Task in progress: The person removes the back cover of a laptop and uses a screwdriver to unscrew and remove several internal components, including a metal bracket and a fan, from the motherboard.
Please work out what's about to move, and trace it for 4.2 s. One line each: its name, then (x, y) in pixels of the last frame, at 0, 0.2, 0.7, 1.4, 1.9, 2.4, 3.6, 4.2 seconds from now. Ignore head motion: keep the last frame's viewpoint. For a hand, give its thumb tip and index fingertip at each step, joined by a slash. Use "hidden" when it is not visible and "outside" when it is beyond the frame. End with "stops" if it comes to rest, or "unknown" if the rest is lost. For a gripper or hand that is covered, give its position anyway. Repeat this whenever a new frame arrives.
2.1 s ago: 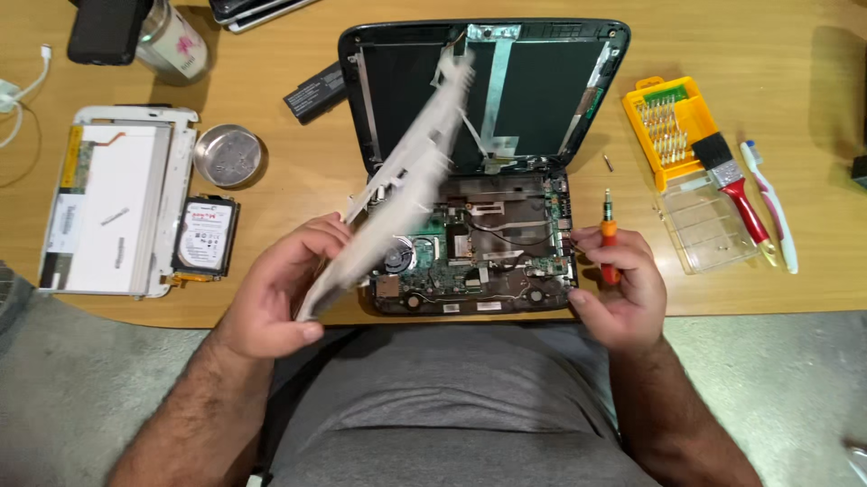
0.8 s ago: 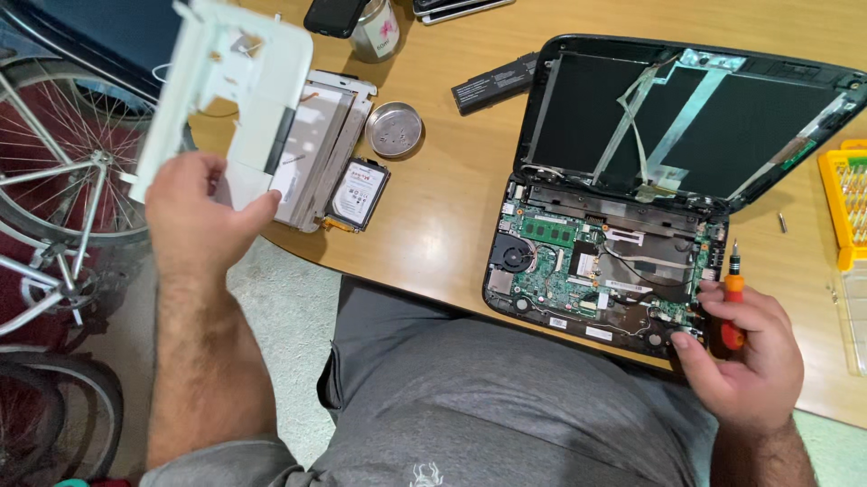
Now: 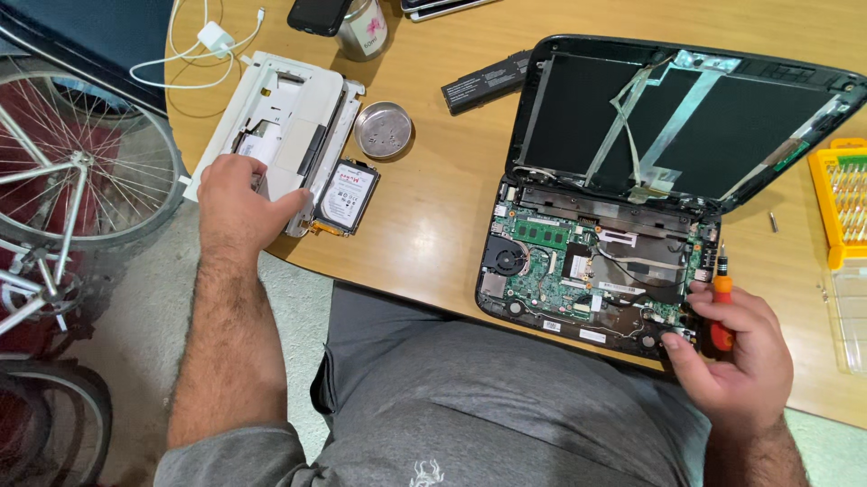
white laptop cover panel: (268, 133) (279, 127) (326, 127) stops
orange-handled screwdriver: (722, 300) (721, 300) (719, 297) (754, 300) (741, 305) (721, 294) (598, 280) (597, 272)
open black laptop: (618, 203) (618, 203) (618, 203) (616, 196) (610, 178) (608, 157) (605, 147) (605, 147)
left hand: (303, 193)/(262, 176) (304, 196)/(266, 171) (304, 180)/(264, 147) (538, 126)/(541, 96) (533, 103)/(546, 95) (536, 105)/(528, 59) (616, 293)/(610, 292) (613, 277)/(613, 280)
right hand: (667, 334)/(700, 307) (667, 334)/(698, 307) (664, 333)/(696, 302) (688, 323)/(726, 301) (677, 352)/(718, 309) (684, 327)/(697, 298) (574, 326)/(568, 305) (618, 282)/(624, 277)

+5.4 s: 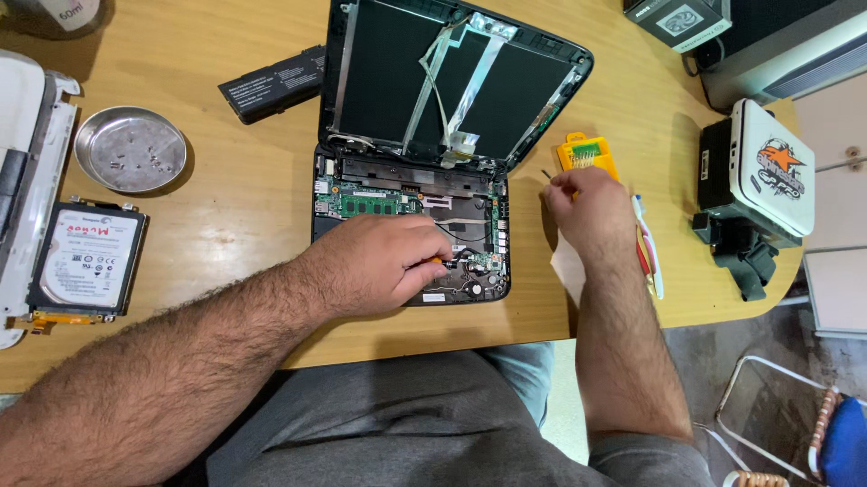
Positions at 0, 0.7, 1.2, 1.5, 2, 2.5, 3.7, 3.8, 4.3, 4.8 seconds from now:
orange-handled screwdriver: (431, 262) (432, 241) (427, 228) (429, 229) (428, 229) (425, 228) (440, 238) (441, 239) (445, 241) (435, 226)
left hand: (443, 266)/(435, 264) (444, 238)/(451, 239) (438, 224)/(448, 224) (438, 223)/(448, 228) (439, 227)/(447, 227) (435, 224)/(444, 224) (438, 240)/(445, 234) (440, 242)/(446, 236) (448, 240)/(444, 238) (436, 229)/(430, 228)
right hand: (552, 188)/(555, 181) (545, 199)/(540, 195) (461, 224)/(464, 214) (464, 226)/(466, 221) (463, 224)/(462, 220) (448, 226)/(451, 223) (455, 231)/(459, 243) (454, 234)/(465, 247) (457, 234)/(461, 251) (446, 229)/(448, 236)

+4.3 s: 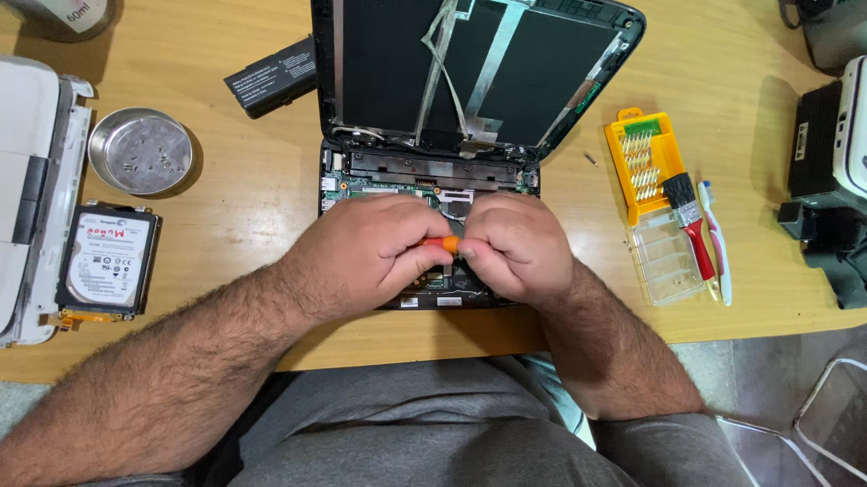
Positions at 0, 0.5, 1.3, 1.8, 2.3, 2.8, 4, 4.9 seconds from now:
orange-handled screwdriver: (448, 243) (439, 226) (407, 178) (418, 223) (498, 217) (573, 209) (494, 261) (495, 253)
left hand: (450, 244)/(448, 240) (438, 231)/(433, 228) (400, 169)/(411, 182) (424, 226)/(438, 152) (428, 249)/(449, 175) (418, 243)/(427, 232) (427, 270)/(416, 251) (429, 266)/(417, 248)
right hand: (460, 237)/(468, 254) (451, 230)/(457, 235) (556, 197)/(480, 154) (433, 244)/(430, 211) (463, 211)/(473, 197) (550, 216)/(542, 198) (466, 275)/(470, 275) (460, 267)/(467, 270)

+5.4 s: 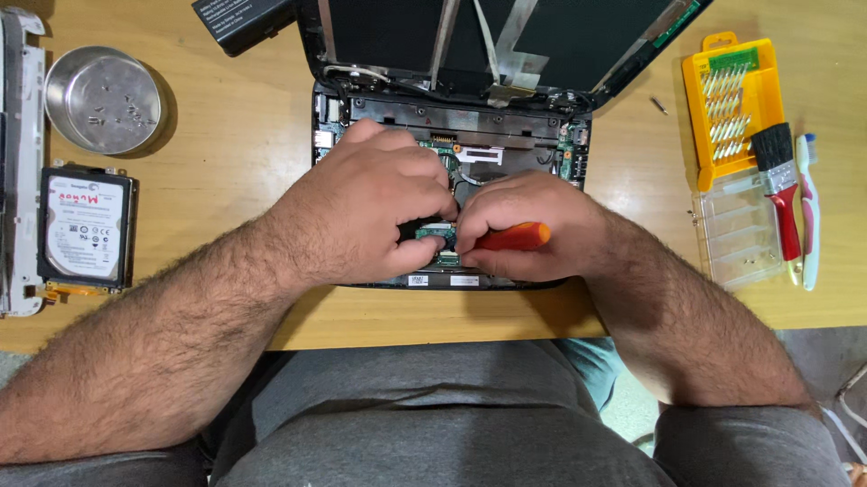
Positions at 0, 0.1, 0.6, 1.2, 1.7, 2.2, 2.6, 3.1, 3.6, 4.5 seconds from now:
orange-handled screwdriver: (505, 239) (503, 240) (503, 236) (501, 231) (526, 235) (613, 199) (622, 201) (589, 199) (509, 201) (522, 164)
left hand: (433, 240)/(444, 217) (437, 244)/(439, 223) (446, 235)/(440, 227) (451, 244)/(437, 226) (438, 251)/(445, 226) (450, 271)/(450, 225) (462, 255)/(466, 241) (440, 220)/(473, 224) (471, 232)/(471, 222) (430, 217)/(444, 203)
right hand: (462, 263)/(464, 257) (460, 264)/(463, 256) (459, 256)/(463, 255) (462, 249)/(465, 247) (471, 252)/(483, 253) (582, 217)/(549, 182) (588, 216)/(556, 181) (528, 236)/(535, 184) (501, 211)/(480, 193) (534, 183)/(498, 156)

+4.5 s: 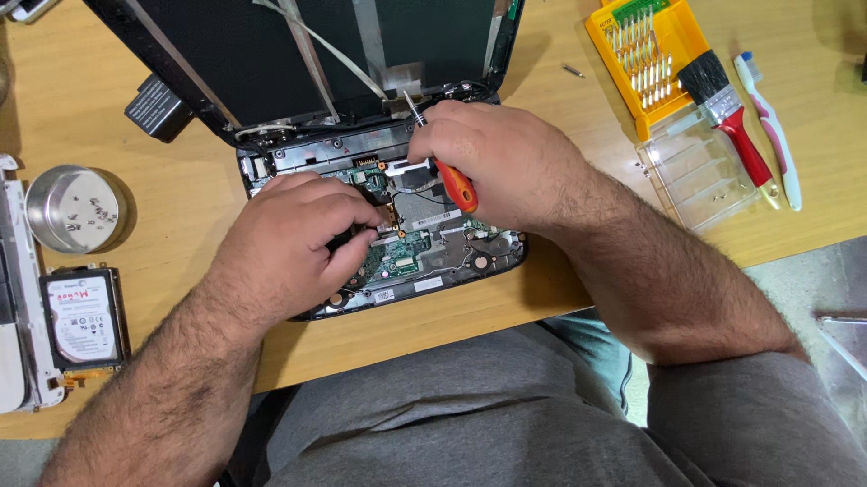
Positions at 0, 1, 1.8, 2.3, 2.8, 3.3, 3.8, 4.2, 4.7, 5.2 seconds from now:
orange-handled screwdriver: (444, 165) (475, 177) (472, 160) (429, 188) (428, 176) (427, 175) (435, 177) (432, 180) (431, 167) (428, 171)
left hand: (369, 237)/(380, 221) (204, 144)/(189, 137) (194, 151)/(146, 56) (244, 148)/(122, 68) (266, 142)/(181, 63) (265, 144)/(176, 64) (263, 144)/(176, 64) (263, 146)/(174, 64) (263, 146)/(178, 62) (266, 147)/(182, 64)
right hand: (463, 179)/(419, 164) (438, 204)/(424, 171) (461, 185)/(453, 140) (400, 203)/(390, 180) (396, 184)/(395, 175) (395, 181)/(400, 175) (398, 186)/(403, 179) (398, 190)/(400, 180) (396, 175)/(398, 163) (392, 179)/(397, 174)

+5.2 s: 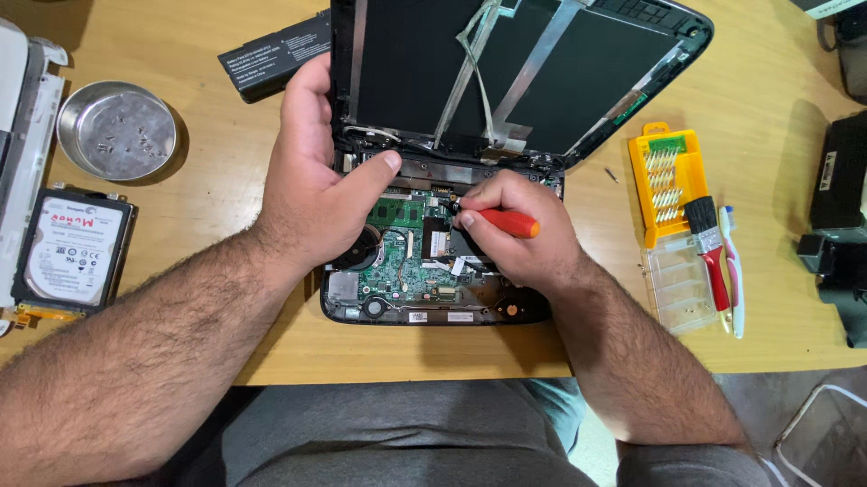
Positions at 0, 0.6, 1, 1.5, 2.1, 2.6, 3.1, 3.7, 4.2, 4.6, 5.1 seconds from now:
orange-handled screwdriver: (497, 219) (492, 228) (485, 235) (480, 228) (476, 232) (475, 225) stops
right hand: (461, 215)/(468, 212) (458, 221)/(468, 220) (450, 230)/(446, 222) (447, 228)/(454, 209) (449, 226)/(450, 218) (444, 222)/(450, 209) (458, 217)/(450, 208) (459, 221)/(454, 213) (457, 213)/(451, 208) (459, 219)/(451, 208) (450, 214)/(450, 202)

